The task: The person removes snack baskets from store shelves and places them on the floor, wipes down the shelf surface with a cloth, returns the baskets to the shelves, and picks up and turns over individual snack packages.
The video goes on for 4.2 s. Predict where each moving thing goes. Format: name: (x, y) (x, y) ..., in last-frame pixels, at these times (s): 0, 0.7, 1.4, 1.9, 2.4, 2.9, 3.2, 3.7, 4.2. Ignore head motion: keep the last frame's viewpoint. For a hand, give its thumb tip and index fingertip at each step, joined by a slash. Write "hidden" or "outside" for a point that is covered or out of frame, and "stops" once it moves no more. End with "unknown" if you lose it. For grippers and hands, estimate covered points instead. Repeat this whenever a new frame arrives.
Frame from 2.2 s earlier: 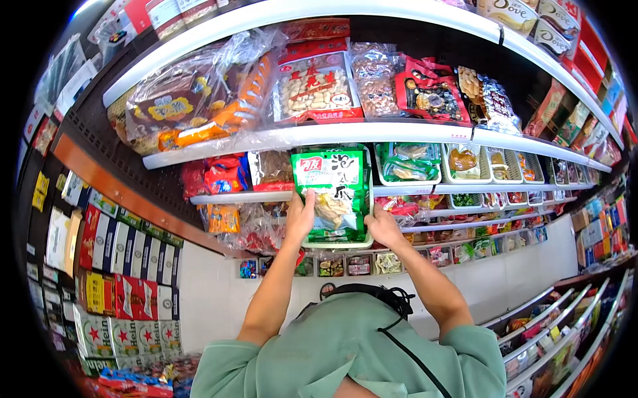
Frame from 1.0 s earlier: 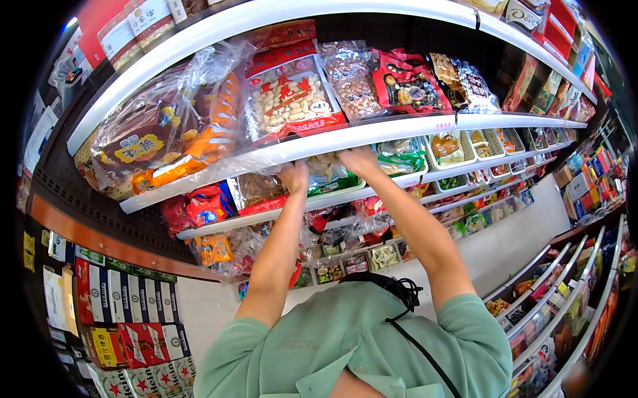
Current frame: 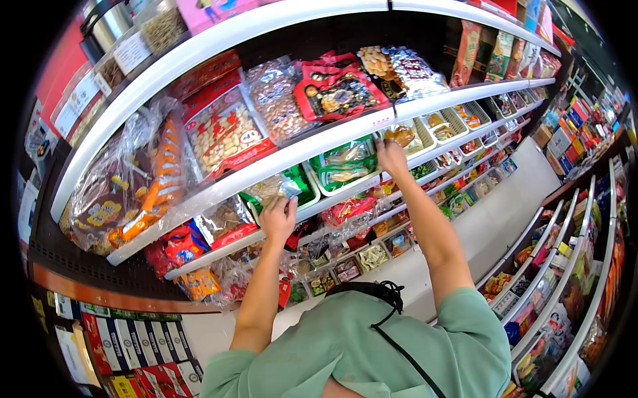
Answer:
left hand: (295, 200)/(289, 202) (306, 209)/(298, 206) (310, 203)/(300, 200) (343, 276)/(335, 278) (384, 241)/(378, 243) (372, 320)/(366, 317) (390, 273)/(387, 276) (455, 250)/(452, 253) (473, 218)/(468, 220)
right hand: (378, 142)/(382, 147) (392, 141)/(393, 141) (431, 115)/(432, 116) (444, 113)/(447, 110) (467, 115)/(467, 106) (493, 161)/(494, 152) (495, 116)/(493, 114) (509, 111)/(506, 120) (515, 111)/(511, 115)

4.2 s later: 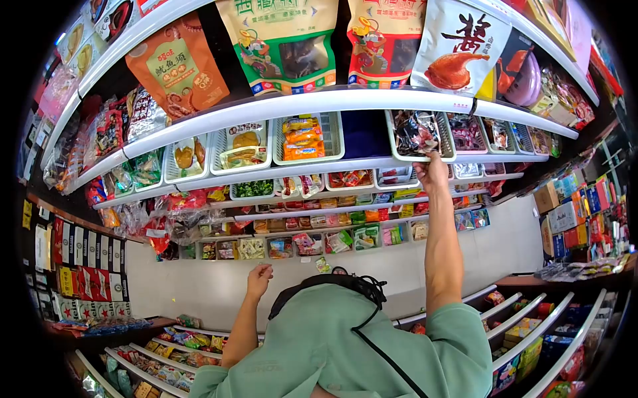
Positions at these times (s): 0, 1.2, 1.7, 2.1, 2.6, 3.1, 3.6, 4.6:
cream basket of dark snack packets: (417, 132) (323, 251) (307, 303) (313, 300) (308, 285) (310, 277) stops
pink basket of red and silver snacks: (466, 132) (466, 132) (466, 132) (466, 132) (466, 132) (466, 132) (466, 132) (444, 198)
left hand: (270, 268)/(270, 266) (328, 279)/(330, 278) (317, 321)/(313, 321) (312, 315)/(309, 315) (303, 299)/(300, 299) (298, 270)/(290, 267) (447, 148)/(439, 147) (412, 213)/(407, 204)
right hand: (431, 151)/(421, 155) (363, 261)/(366, 269) (402, 270)/(406, 271) (406, 288)/(409, 285) (382, 270)/(384, 267) (388, 264)/(390, 260) (408, 252)/(407, 246) (402, 267)/(401, 265)

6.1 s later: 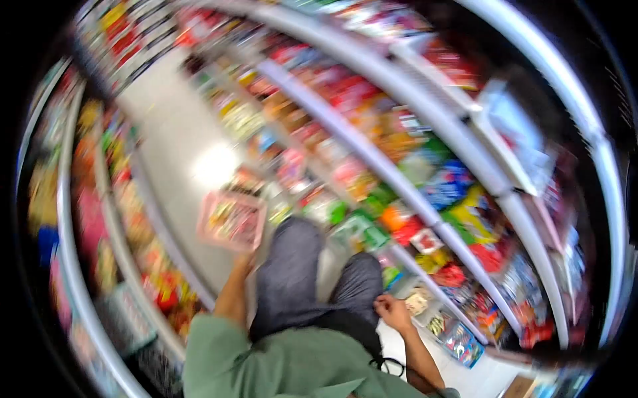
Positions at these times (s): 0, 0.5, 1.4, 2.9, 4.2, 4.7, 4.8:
light blue basket of snacks: hidden hidden hidden hidden hidden (326, 203) (314, 193)
left hand: (251, 257)/(249, 256) (231, 191)/(225, 184) (288, 203)/(288, 191) (295, 203)/(290, 198) (285, 200)/(286, 201) (249, 218)/(256, 220) (242, 226)/(248, 228)

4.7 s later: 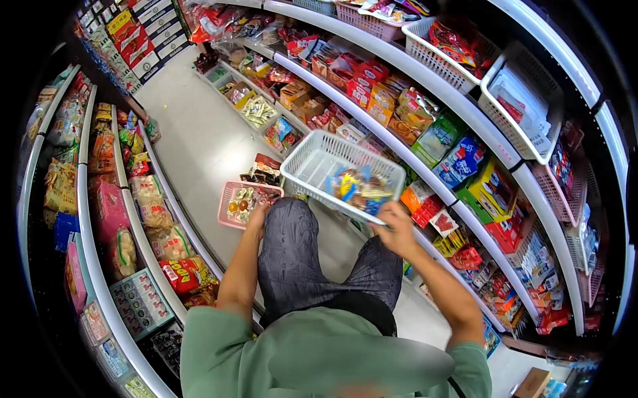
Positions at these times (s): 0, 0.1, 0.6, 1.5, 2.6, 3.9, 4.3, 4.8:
light blue basket of snacks: (343, 177) (331, 172) (321, 167) (320, 161) stops
pink basket of yellow snacks: hidden hidden hidden hidden hidden hidden (619, 275) (485, 344)
left hand: (269, 201)/(275, 204) (261, 211)/(267, 212) (265, 215)/(270, 216) (297, 204)/(294, 215) (432, 370)/(420, 364) unknown
right hand: (372, 227)/(377, 220) (353, 214)/(354, 208) (341, 217)/(339, 196) unknown

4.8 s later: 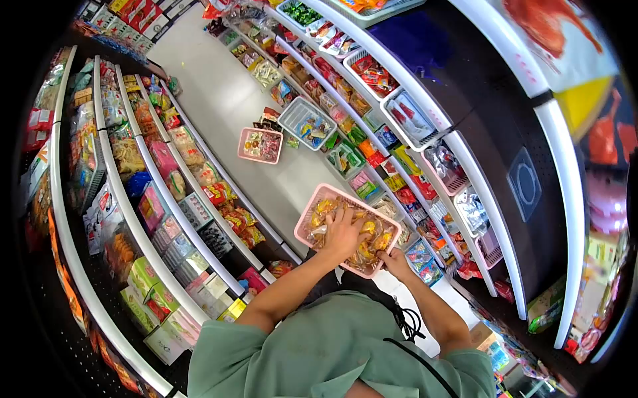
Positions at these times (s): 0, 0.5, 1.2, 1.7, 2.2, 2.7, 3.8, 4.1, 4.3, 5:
pink basket of yellow snacks: (348, 230) (320, 159) (307, 122) stops
cardboard box of green snack packets: (546, 306) (546, 306) (546, 306) (546, 306) (541, 314) (540, 310) (430, 266) (353, 249) (319, 237) (303, 173)
left hand: (366, 233)/(363, 216) (287, 233)/(284, 230) (291, 236)/(290, 237) (321, 220)/(320, 221) (333, 246)/(330, 244) (327, 260)/(325, 258) (375, 279)/(369, 267) (343, 265)/(352, 262) (319, 257)/(322, 251) (299, 188)/(296, 185)
right hand: (379, 251)/(378, 257) (339, 179)/(338, 184) (330, 153)/(330, 157) (435, 255)/(431, 258) (532, 328)/(527, 321) (530, 318)/(530, 314) (454, 289)/(459, 272) (395, 259)/(395, 237) (363, 249)/(363, 228) (356, 241)/(364, 222)

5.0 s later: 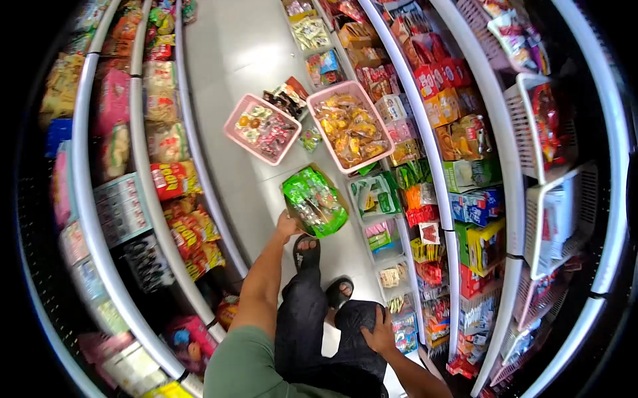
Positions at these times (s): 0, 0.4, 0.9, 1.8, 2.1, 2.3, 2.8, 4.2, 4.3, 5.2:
clear plastic lid: (576, 331) (576, 331) (576, 331) (580, 326) (585, 321) (584, 332) hidden (403, 239) (410, 237) hidden
left hand: (299, 220)/(296, 211) (302, 211)/(300, 206) (288, 312)/(290, 311) (271, 347)/(272, 333) (271, 352)/(271, 338) (286, 358)/(285, 341) (360, 356)/(359, 335) (305, 222)/(305, 213) (301, 235)/(302, 232) (300, 259)/(302, 258)
right hand: (362, 330)/(380, 307) (366, 323)/(383, 302) (438, 389)/(444, 374) (568, 354)/(585, 334) (576, 345)/(587, 331) (590, 344)/(593, 342) unknown

